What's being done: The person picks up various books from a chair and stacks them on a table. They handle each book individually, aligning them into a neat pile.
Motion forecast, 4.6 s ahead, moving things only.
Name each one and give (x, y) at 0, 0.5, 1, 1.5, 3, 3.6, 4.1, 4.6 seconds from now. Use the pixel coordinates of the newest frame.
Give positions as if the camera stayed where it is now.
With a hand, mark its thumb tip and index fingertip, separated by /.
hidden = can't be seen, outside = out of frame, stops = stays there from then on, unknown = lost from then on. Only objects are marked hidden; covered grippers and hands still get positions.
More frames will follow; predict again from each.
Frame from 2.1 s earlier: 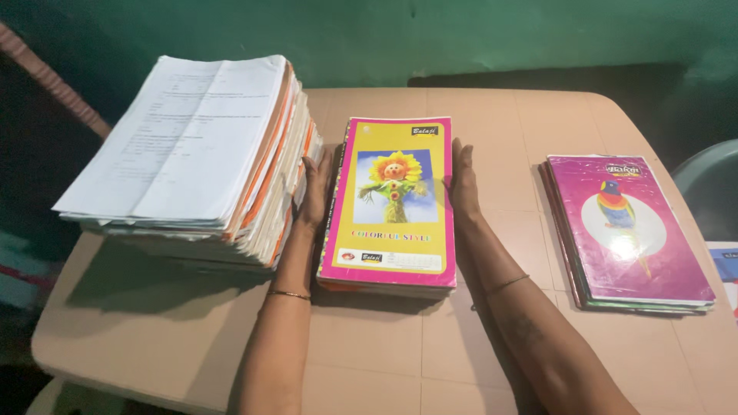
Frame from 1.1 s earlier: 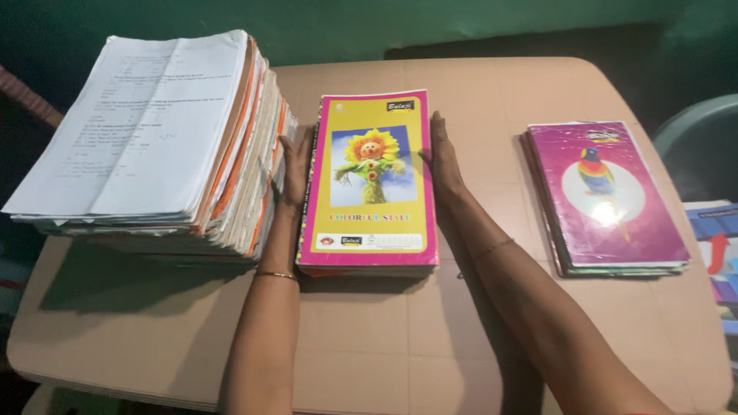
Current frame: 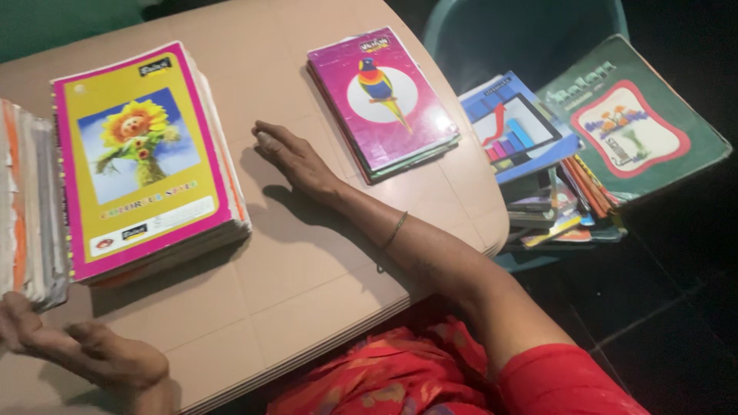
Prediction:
left hand: (82, 335)/(23, 298) (318, 255)/(263, 210) (381, 261)/(344, 209) (395, 260)/(369, 221) (399, 243)/(386, 207) (398, 246)/(386, 209) (432, 284)/(436, 254) (424, 288)/(425, 258)
right hand: (267, 137)/(256, 125) (281, 179)/(272, 160) (307, 162)/(303, 164) (324, 151)/(322, 152) (545, 230)/(536, 233) (543, 240)/(532, 223) (499, 244)/(500, 236) (501, 238)/(510, 237)

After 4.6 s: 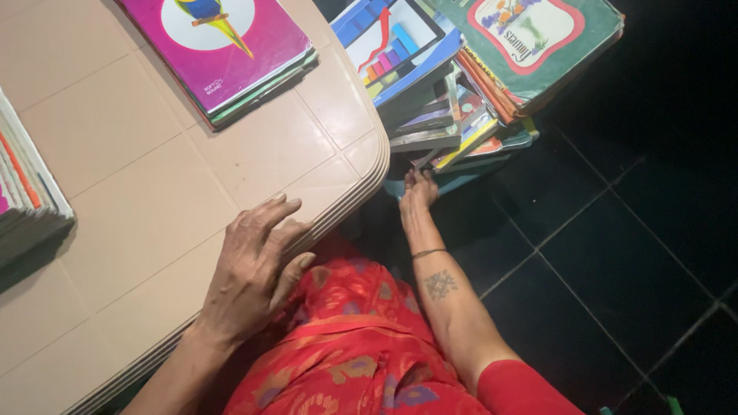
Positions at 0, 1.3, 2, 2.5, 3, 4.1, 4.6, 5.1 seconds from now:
orange notebook with man and lion cover: (489, 146) (489, 146) (489, 146) (489, 146) (489, 146) (462, 156) stops
left hand: (311, 257)/(304, 223) (360, 244)/(359, 211) (455, 201)/(455, 179) (454, 196)/(452, 177) (449, 203)/(447, 183) (439, 206)/(430, 206) (411, 169)/(413, 175) (416, 150)/(426, 159)
right hand: (417, 169)/(425, 166) (425, 170)/(421, 172) (483, 167)/(481, 165) (455, 164)/(479, 152) (483, 145)/(483, 145) (461, 150)/(457, 159) (460, 156)/(457, 160) (460, 156)/(453, 164)

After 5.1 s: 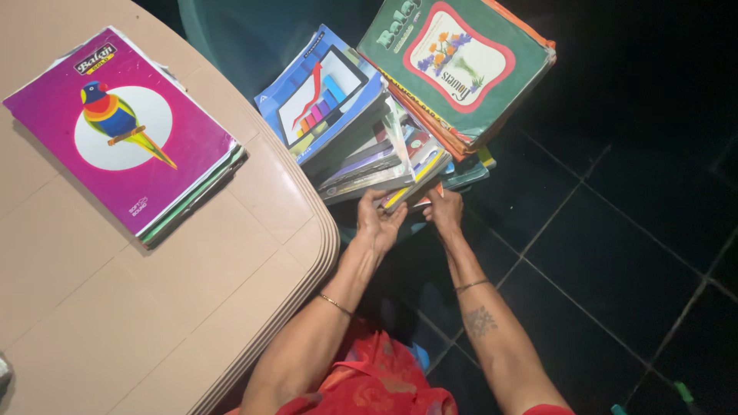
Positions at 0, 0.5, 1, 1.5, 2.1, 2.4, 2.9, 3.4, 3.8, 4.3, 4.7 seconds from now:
orange notebook with man and lion cover: (428, 197) (424, 203) (449, 260) (527, 292) (468, 249) (334, 275) outside outside outside outside outside
left hand: (381, 191)/(395, 197) (370, 188)/(391, 196) (374, 190)/(388, 195) (405, 224)/(402, 235) (394, 228)/(399, 199) (279, 258)/(284, 211) (20, 279)/(16, 240) outside (2, 296)/outside outside outside
right hand: (430, 189)/(425, 197) (428, 205)/(425, 215) (502, 301)/(492, 298) (606, 302)/(591, 301) (596, 323)/(581, 294) (501, 311)/(498, 284) (322, 304)/(293, 259) (133, 235)/(131, 223) (113, 257)/(102, 237) (140, 249)/(128, 217) (156, 237)/(138, 206)

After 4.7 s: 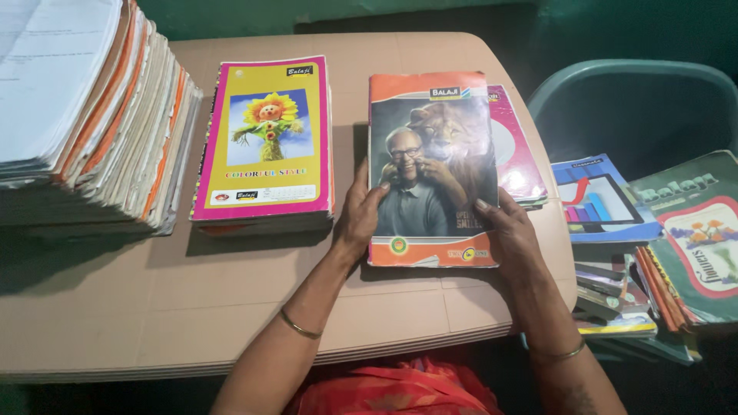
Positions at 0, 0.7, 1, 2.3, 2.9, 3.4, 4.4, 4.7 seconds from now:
orange notebook with man and lion cover: (431, 171) (428, 160) (417, 178) (231, 128) (231, 132) stops
left hand: (385, 185)/(378, 150) (365, 168)/(383, 171) (364, 204)/(371, 179) (191, 164)/(192, 144) (196, 171)/(196, 153) (197, 173)/(187, 156) stops
right hand: (480, 202)/(474, 179) (477, 196)/(469, 183) (468, 195)/(458, 178) (292, 138)/(295, 141) (289, 149)/(308, 159) (289, 155)/(310, 138) (290, 156)/(306, 135) (296, 147)/(305, 139)

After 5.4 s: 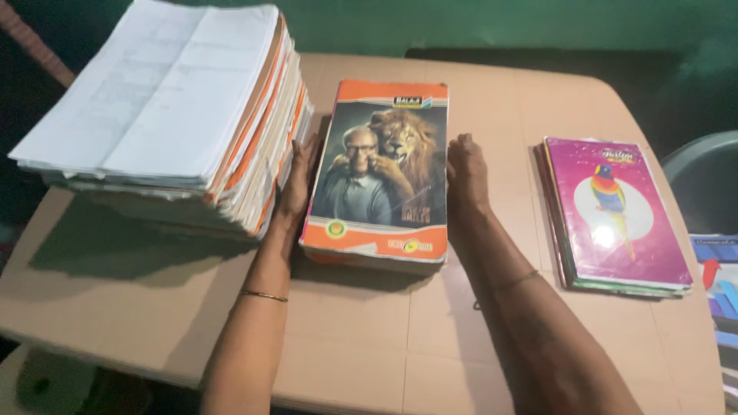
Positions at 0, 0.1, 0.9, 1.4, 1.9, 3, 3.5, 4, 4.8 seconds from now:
orange notebook with man and lion cover: (381, 169) (380, 168) (388, 168) (390, 167) (390, 167) (411, 198) (394, 188) stops
left hand: (292, 144)/(318, 135) (297, 137)/(330, 123) (330, 125)/(331, 109) (426, 218)/(400, 183) (424, 219)/(420, 175) (420, 233)/(409, 188) (404, 221)/(398, 213) (459, 232)/(454, 226) outside
right hand: (469, 137)/(451, 138) (468, 124)/(436, 126) (483, 97)/(483, 87) (364, 154)/(354, 124) (364, 125)/(368, 86) (472, 242)/(483, 212) (481, 284)/(490, 256) (504, 353)/(516, 314) outside/(683, 414)

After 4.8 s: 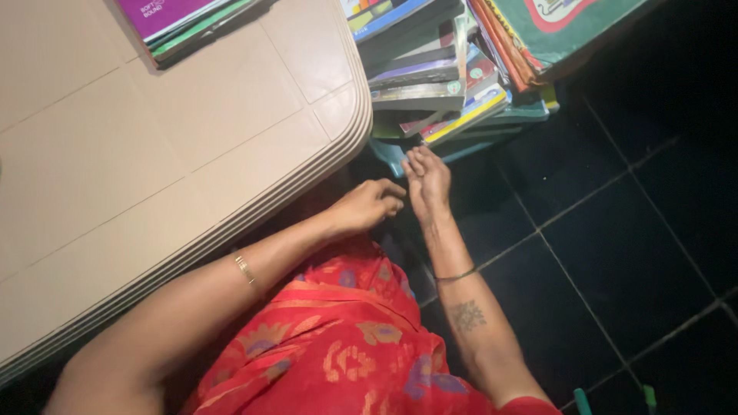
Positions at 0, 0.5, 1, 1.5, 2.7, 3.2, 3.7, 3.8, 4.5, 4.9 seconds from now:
lime green notebook with roses: hidden hidden hidden hidden (480, 187) (519, 149) (483, 137) (446, 129) outside outside
left hand: (396, 205)/(401, 195) (395, 170)/(397, 161) (405, 131)/(412, 136) (393, 102)/(422, 109) (387, 103)/(402, 124) (469, 151)/(477, 164) (404, 178)/(416, 133) (372, 169)/(382, 122) outside outside
right hand: (420, 156)/(417, 146) (450, 144)/(436, 126) (464, 111)/(449, 97) (425, 153)/(422, 154) (481, 233)/(482, 217) (488, 231)/(480, 220) (482, 245)/(488, 216) (470, 239)/(481, 213) (294, 70)/(308, 30) outside

